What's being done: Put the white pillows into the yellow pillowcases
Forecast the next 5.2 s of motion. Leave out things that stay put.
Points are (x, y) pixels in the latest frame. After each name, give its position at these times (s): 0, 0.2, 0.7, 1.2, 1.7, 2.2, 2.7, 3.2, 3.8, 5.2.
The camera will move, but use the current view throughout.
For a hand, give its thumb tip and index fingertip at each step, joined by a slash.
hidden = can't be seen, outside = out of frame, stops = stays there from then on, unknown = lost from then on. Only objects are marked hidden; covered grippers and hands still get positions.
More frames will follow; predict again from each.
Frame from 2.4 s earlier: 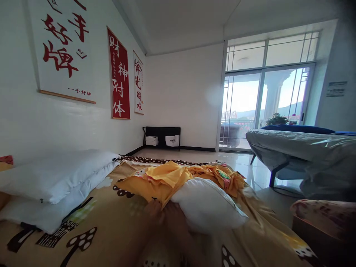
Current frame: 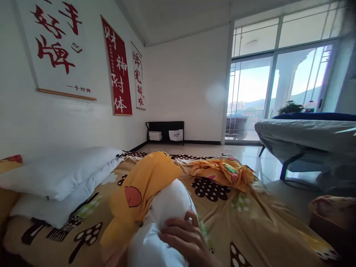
white pillow: (162, 222) (161, 227) (156, 230) (159, 233) (148, 230) (159, 224) (148, 226) (141, 223) (155, 236) (183, 207)
yellow rabbit-print pillowcase: hidden (135, 184) (139, 184) (139, 182) (136, 181) (138, 186) (131, 186) (108, 197) (121, 183) (218, 197)
right hand: (165, 254)/(158, 238) (150, 266)/(146, 263) outside/(148, 264) outside/(158, 255) (152, 209)/(149, 206) (160, 190)/(159, 192) (161, 221)/(161, 195) (125, 213)/(126, 212) (145, 190)/(140, 190) (170, 217)/(163, 204)

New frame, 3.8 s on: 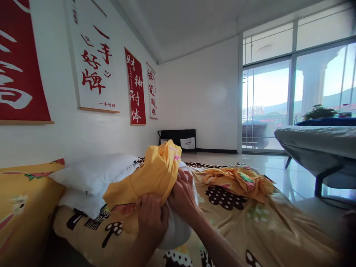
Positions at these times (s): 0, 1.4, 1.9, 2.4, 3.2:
white pillow: (176, 219) (197, 206) (194, 200) (191, 197) (188, 199)
yellow rabbit-print pillowcase: (149, 178) (230, 200) hidden hidden (228, 202)
left hand: (160, 200)/(163, 203) (170, 207)/(168, 202) unknown
right hand: (166, 185)/(162, 185) (186, 213)/(179, 202) (182, 218)/(173, 213) (176, 214)/(171, 213) (199, 233)/(198, 233)

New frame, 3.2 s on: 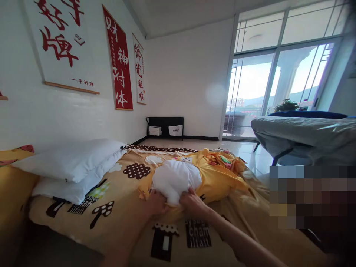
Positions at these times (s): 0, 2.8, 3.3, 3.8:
white pillow: (176, 180) (172, 193) (179, 176) (183, 154)
yellow rabbit-print pillowcase: (211, 180) (183, 224) (188, 208) (187, 187)
left hand: (167, 206)/(165, 206) (126, 176)/(124, 180) (133, 167)/(133, 171) (138, 153)/(136, 158)
right hand: (185, 207)/(184, 207) (227, 168)/(226, 168) (233, 159)/(231, 159) unknown

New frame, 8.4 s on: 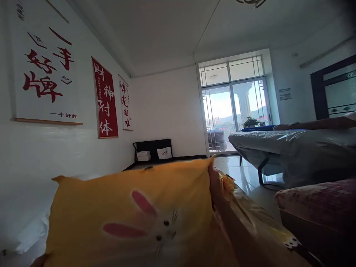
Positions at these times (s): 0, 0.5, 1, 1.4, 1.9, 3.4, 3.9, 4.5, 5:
white pillow: hidden hidden hidden hidden hidden (139, 216) (136, 230) (137, 222) (150, 220)
yellow rabbit-print pillowcase: hidden (157, 202) (159, 204) (164, 204) (161, 190) (154, 221) (155, 216) (162, 205) (173, 223)

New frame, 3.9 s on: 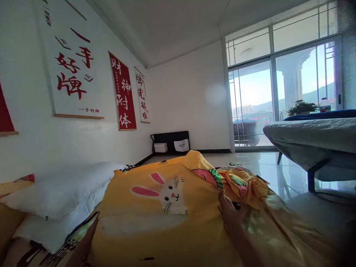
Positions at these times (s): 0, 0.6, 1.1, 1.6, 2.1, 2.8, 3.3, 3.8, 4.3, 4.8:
white pillow: (142, 224) (143, 215) (156, 216) (157, 221) (159, 221) (161, 207) (160, 239) (152, 196) (157, 217) (146, 188)
yellow rabbit-print pillowcase: (159, 215) (166, 205) (178, 228) (169, 243) (157, 260) outside outside (149, 249) (153, 259) (141, 246)
right hand: (218, 192)/(215, 199) (242, 187)/(237, 196) (255, 186)/(248, 199) (218, 195)/(214, 194) (191, 215)/(197, 223) (199, 188)/(212, 200) (191, 245)/(196, 256) (195, 194)/(201, 201) (193, 215)/(194, 201) (189, 190)/(191, 193)

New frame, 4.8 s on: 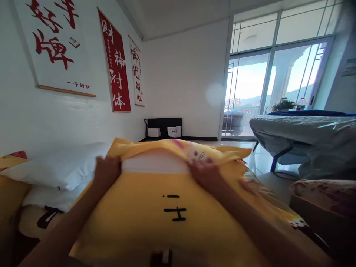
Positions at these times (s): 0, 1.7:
white pillow: (156, 163) (158, 194)
yellow rabbit-print pillowcase: (161, 200) (170, 201)
left hand: (116, 164)/(117, 166) (128, 195)/(132, 193)
right hand: (197, 163)/(197, 166) (201, 180)/(196, 178)

